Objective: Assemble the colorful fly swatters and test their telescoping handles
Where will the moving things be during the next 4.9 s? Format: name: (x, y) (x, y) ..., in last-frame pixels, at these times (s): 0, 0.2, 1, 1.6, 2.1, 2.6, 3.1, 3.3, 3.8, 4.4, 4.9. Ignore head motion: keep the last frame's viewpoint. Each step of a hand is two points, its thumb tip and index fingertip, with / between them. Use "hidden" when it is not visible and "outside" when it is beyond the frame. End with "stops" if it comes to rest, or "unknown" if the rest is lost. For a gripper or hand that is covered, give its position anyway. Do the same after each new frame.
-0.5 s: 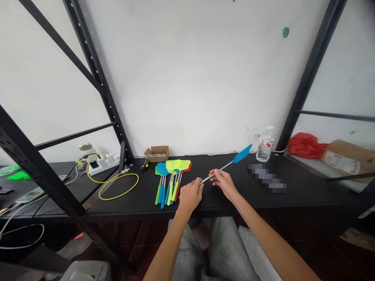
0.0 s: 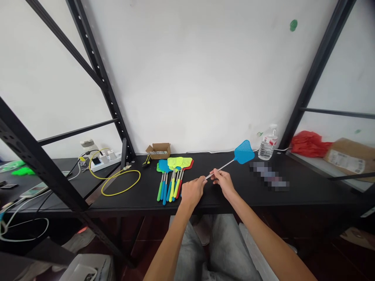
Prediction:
blue telescoping fly swatter: (224, 166) (224, 165) (231, 165) (243, 165) (247, 167) (224, 168) (183, 180) (179, 182) (176, 186) (188, 186) (229, 181)
left hand: (206, 181)/(205, 181) (206, 181)/(205, 180) (205, 181)/(204, 183) (197, 178)/(198, 180) (192, 177)/(194, 176) (163, 180)/(168, 178) (118, 195)/(118, 194) (106, 201)/(105, 199) (106, 208)/(109, 205) (119, 207)/(120, 203) (140, 199)/(140, 193)
right hand: (213, 169)/(210, 174) (214, 168)/(211, 173) (237, 156)/(235, 161) (262, 154)/(260, 158) (278, 158)/(275, 160) (270, 156)/(267, 160) (231, 165)/(227, 168) (227, 166)/(223, 169) (234, 166)/(228, 167) (248, 167)/(242, 164) (305, 168)/(296, 164)

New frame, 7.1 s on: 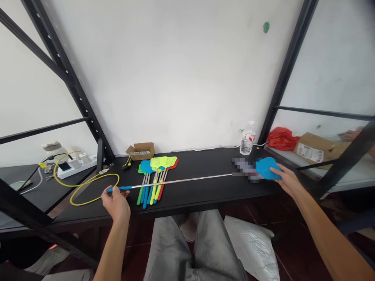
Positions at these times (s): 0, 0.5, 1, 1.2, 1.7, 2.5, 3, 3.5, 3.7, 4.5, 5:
blue telescoping fly swatter: (193, 179) (194, 178) (183, 178) (182, 181) (171, 184) (168, 182) (159, 183) (158, 182) (153, 182) (176, 178) (208, 161)
left hand: (117, 187)/(113, 185) (119, 187)/(115, 185) (113, 192)/(106, 191) (113, 193)/(105, 192) (114, 191)/(108, 190) (116, 190)/(108, 190) (119, 189)/(111, 189) (123, 186)/(118, 186) (126, 184)/(121, 186) (152, 187)/(155, 188) (211, 185)/(211, 186)
right hand: (270, 169)/(271, 163) (267, 168)/(269, 162) (246, 165)/(246, 159) (245, 168)/(246, 162) (220, 176)/(220, 171) (213, 176)/(214, 170) (193, 176)/(193, 172) (189, 177)/(190, 172) (176, 180)/(177, 174) (200, 170)/(202, 169) (209, 169)/(209, 169)

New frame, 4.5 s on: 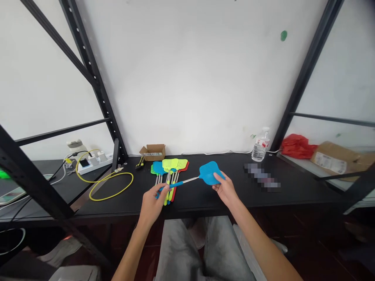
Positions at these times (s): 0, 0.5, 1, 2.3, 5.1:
blue telescoping fly swatter: (191, 180) (222, 165) (225, 160) (236, 171) (239, 173)
left hand: (169, 186)/(171, 188) (226, 189)/(225, 190) (225, 188)/(226, 187) (223, 189)/(226, 190) (174, 181)/(173, 183)
right hand: (215, 173)/(216, 173) (223, 173)/(222, 173) (230, 169)/(230, 169) (240, 177)/(240, 176) unknown

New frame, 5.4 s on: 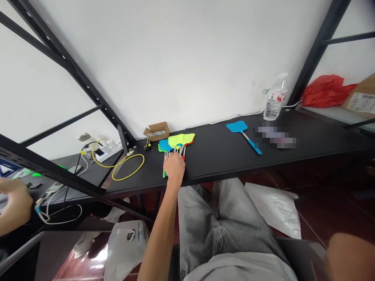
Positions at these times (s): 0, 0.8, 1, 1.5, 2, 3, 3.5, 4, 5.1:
neon yellow telescoping fly swatter: (183, 151) (183, 145) (190, 142) (208, 145) (210, 146) (208, 140) (206, 141) (207, 142) (204, 143)
left hand: (180, 156)/(179, 156) (180, 154)/(181, 154) (186, 154)/(186, 152) (202, 158)/(203, 153) (204, 156)/(206, 162) (184, 154)/(184, 153) (202, 146)/(201, 148) (200, 148)/(198, 149) (182, 154)/(181, 154)

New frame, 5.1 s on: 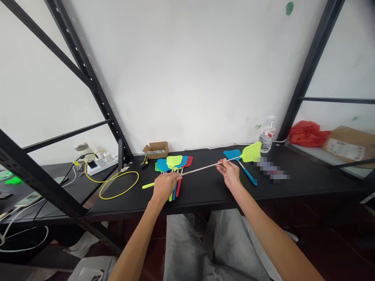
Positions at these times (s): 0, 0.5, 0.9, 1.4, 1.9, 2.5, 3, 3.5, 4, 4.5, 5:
neon yellow telescoping fly swatter: (203, 168) (200, 169) (197, 169) (190, 171) (207, 166) (239, 159) (242, 159) (217, 166) (199, 168) (199, 170) (202, 171)
left hand: (181, 176)/(180, 176) (169, 178)/(169, 177) (144, 186)/(144, 183) (129, 187)/(131, 185) (148, 179)/(148, 178) (183, 172)/(183, 169) (181, 172)/(183, 169) (160, 175)/(161, 173) (142, 180)/(146, 176) (141, 182)/(144, 179) (147, 182)/(147, 180)
right hand: (223, 157)/(222, 160) (225, 158)/(224, 162) (224, 159)/(223, 161) (226, 159)/(225, 159) (236, 159)/(233, 157) (241, 157)/(238, 157) (238, 157)/(235, 157) (242, 159)/(235, 158) (244, 158)/(236, 156) (249, 160)/(239, 159) (250, 161)/(241, 160)

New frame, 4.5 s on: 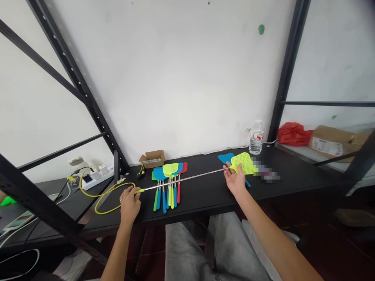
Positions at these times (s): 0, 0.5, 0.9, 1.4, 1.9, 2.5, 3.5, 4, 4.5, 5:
neon yellow telescoping fly swatter: (195, 176) (198, 177) (198, 178) (199, 180) (198, 176) (195, 175) (186, 176) stops
left hand: (138, 194)/(141, 190) (144, 192)/(144, 190) (147, 194)/(147, 192) (149, 195)/(148, 197) (149, 191)/(148, 190) (149, 191)/(148, 192) (152, 193)/(154, 195) stops
right hand: (241, 164)/(232, 163) (242, 165)/(234, 164) (244, 166)/(236, 165) (243, 165)/(236, 165) (238, 157)/(232, 159) (228, 158)/(221, 160) (210, 162)/(204, 164) (211, 162)/(205, 164) (208, 164)/(202, 165) (207, 164)/(199, 166)

